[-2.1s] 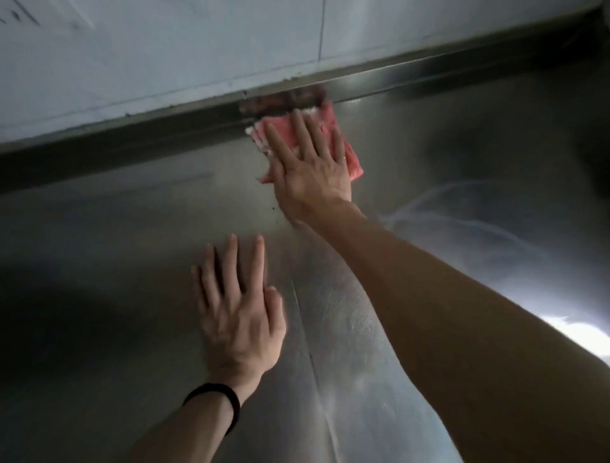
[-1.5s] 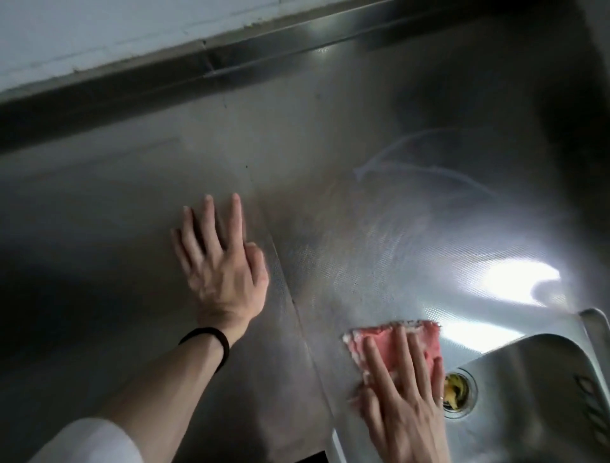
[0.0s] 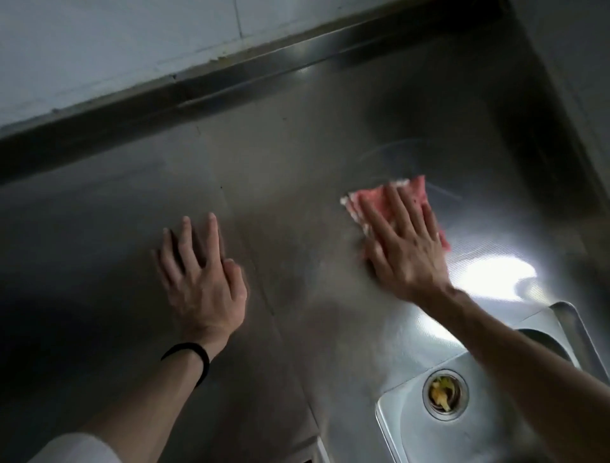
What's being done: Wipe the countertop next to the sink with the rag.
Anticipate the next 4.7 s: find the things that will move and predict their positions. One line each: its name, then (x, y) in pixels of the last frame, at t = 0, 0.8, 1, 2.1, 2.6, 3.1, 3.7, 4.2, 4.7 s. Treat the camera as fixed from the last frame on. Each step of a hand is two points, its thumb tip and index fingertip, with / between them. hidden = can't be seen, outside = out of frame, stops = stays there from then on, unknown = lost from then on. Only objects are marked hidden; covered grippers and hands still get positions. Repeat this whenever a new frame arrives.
pink and white rag: (396, 215) (394, 227) (396, 337) (389, 322) (500, 159) (373, 236) (420, 143) (439, 78) (378, 72)
left hand: (225, 263)/(205, 219) (225, 263)/(205, 219) (229, 265)/(206, 223) (278, 268)/(266, 220) (283, 266)/(269, 219) (282, 266)/(270, 219) (281, 267)/(269, 221) (285, 268)/(271, 223) (281, 268)/(266, 221)
right hand: (367, 236)/(367, 197) (367, 244)/(372, 205) (365, 354)/(374, 311) (360, 342)/(362, 299) (477, 161)/(489, 135) (351, 266)/(344, 226) (394, 158)/(393, 119) (422, 89)/(428, 58) (351, 82)/(366, 41)

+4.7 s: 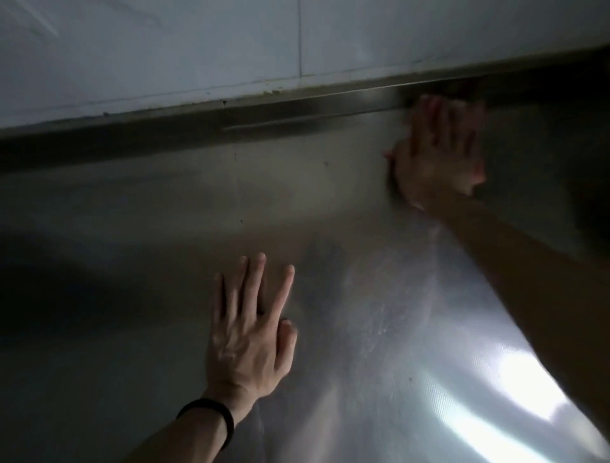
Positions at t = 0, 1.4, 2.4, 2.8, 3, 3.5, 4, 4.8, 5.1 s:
pink and white rag: (443, 136) (451, 404) outside outside outside outside outside outside outside
left hand: (282, 321)/(280, 267) (280, 318)/(283, 265) (277, 375)/(302, 314) outside outside outside outside outside outside
right hand: (409, 140)/(437, 100) (408, 403)/(428, 359) outside outside outside outside outside outside outside

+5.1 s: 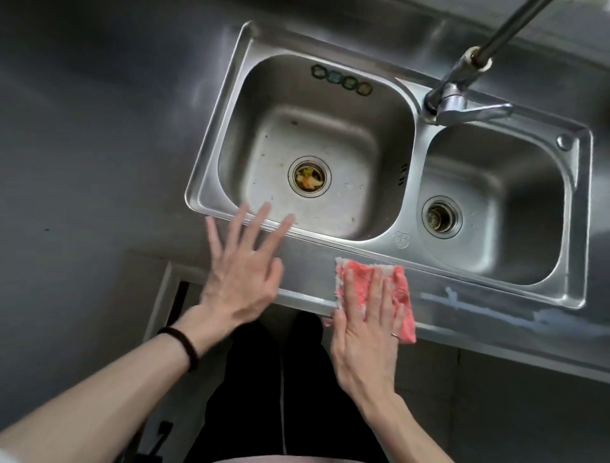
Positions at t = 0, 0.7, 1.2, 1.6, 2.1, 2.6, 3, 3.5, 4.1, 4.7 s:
pink and white rag: (374, 296) (513, 311) (451, 296) (530, 313) (460, 287) (437, 310) (464, 319) (598, 351) outside (589, 342)
left hand: (276, 259)/(287, 213) (350, 269)/(349, 242) (351, 269)/(350, 240) (350, 269)/(350, 241) (351, 270)/(350, 242) (349, 270)/(348, 242) (349, 268)/(347, 242) (501, 303)/(488, 270) (507, 294)/(489, 283) (502, 293)/(487, 283)
right hand: (342, 309)/(359, 271) (484, 309)/(497, 281) (423, 304)/(426, 272) (504, 302)/(501, 283) (437, 281)/(427, 262) (407, 310)/(432, 283) (436, 330)/(448, 294) (567, 360)/(575, 325) (596, 302)/(598, 271) (562, 352)/(576, 319)

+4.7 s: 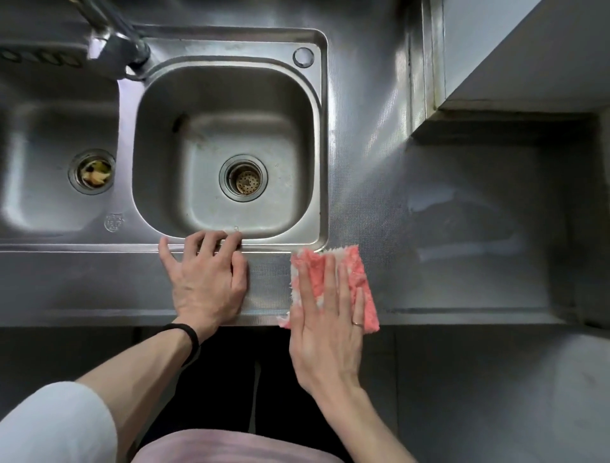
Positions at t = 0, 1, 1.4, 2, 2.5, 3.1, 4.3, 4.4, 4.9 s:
pink and white rag: (330, 284) (357, 281) (539, 281) (470, 200) (479, 185) (377, 159) (370, 267) (370, 260) (370, 123)
left hand: (234, 253)/(237, 243) (236, 253)/(238, 245) (285, 243)/(286, 237) (286, 245)/(286, 237) (284, 245)/(285, 235) (285, 247)/(286, 235) (287, 247)/(287, 236) (287, 247)/(287, 237) (284, 251)/(284, 237)
right hand: (301, 303)/(311, 262) (329, 296)/(335, 257) (511, 282)/(531, 251) (435, 205)/(451, 168) (451, 189)/(469, 152) (349, 173)/(354, 133) (339, 282)/(345, 243) (343, 275)/(346, 237) (343, 133)/(347, 97)

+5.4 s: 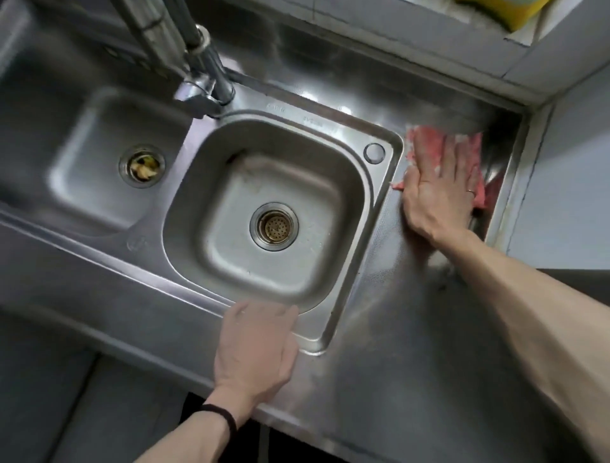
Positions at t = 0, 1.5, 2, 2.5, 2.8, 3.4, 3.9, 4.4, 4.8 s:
pink and white rag: (443, 164) (405, 152) (349, 322) (284, 350) (174, 302) (162, 182) (169, 183) (194, 281) (239, 300)
left hand: (285, 339)/(290, 315) (287, 342)/(288, 321) (281, 333)/(283, 311) (119, 264)/(115, 233) (106, 256)/(113, 237) (104, 256)/(114, 236) (105, 257)/(113, 236) (104, 257)/(111, 235) (107, 262)/(114, 239)
right hand: (412, 164)/(427, 131) (376, 162)/(391, 123) (315, 334)/(334, 293) (252, 364)/(267, 320) (149, 325)/(152, 280) (138, 203)/(144, 168) (142, 194)/(192, 175) (193, 279)/(201, 267) (239, 307)/(250, 299)

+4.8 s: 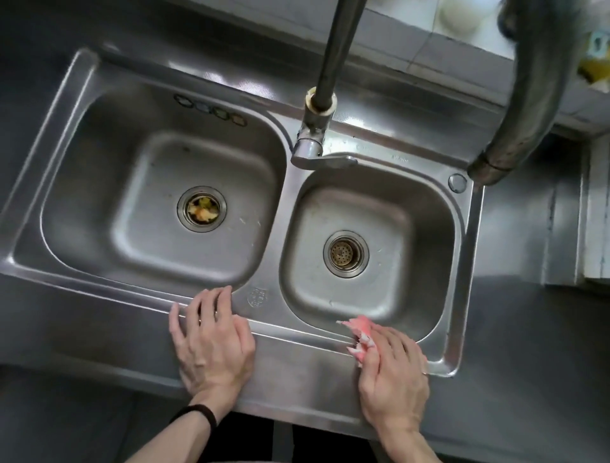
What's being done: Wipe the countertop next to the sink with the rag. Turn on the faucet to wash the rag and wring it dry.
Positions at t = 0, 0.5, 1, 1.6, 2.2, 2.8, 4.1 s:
pink and white rag: (364, 337) (364, 334) (368, 335) (369, 335) (368, 334) (401, 329) (364, 246)
left hand: (232, 321)/(225, 295) (232, 318)/(224, 294) (333, 184)/(332, 144) (344, 172)/(348, 173) (341, 173)/(344, 176) (319, 197)/(339, 178) (358, 224)/(376, 237)
right hand: (375, 345)/(369, 333) (375, 341)/(368, 335) (374, 342)/(367, 335) (372, 341)/(365, 336) (373, 340)/(363, 336) (417, 322)/(400, 299) (374, 229)/(373, 224)

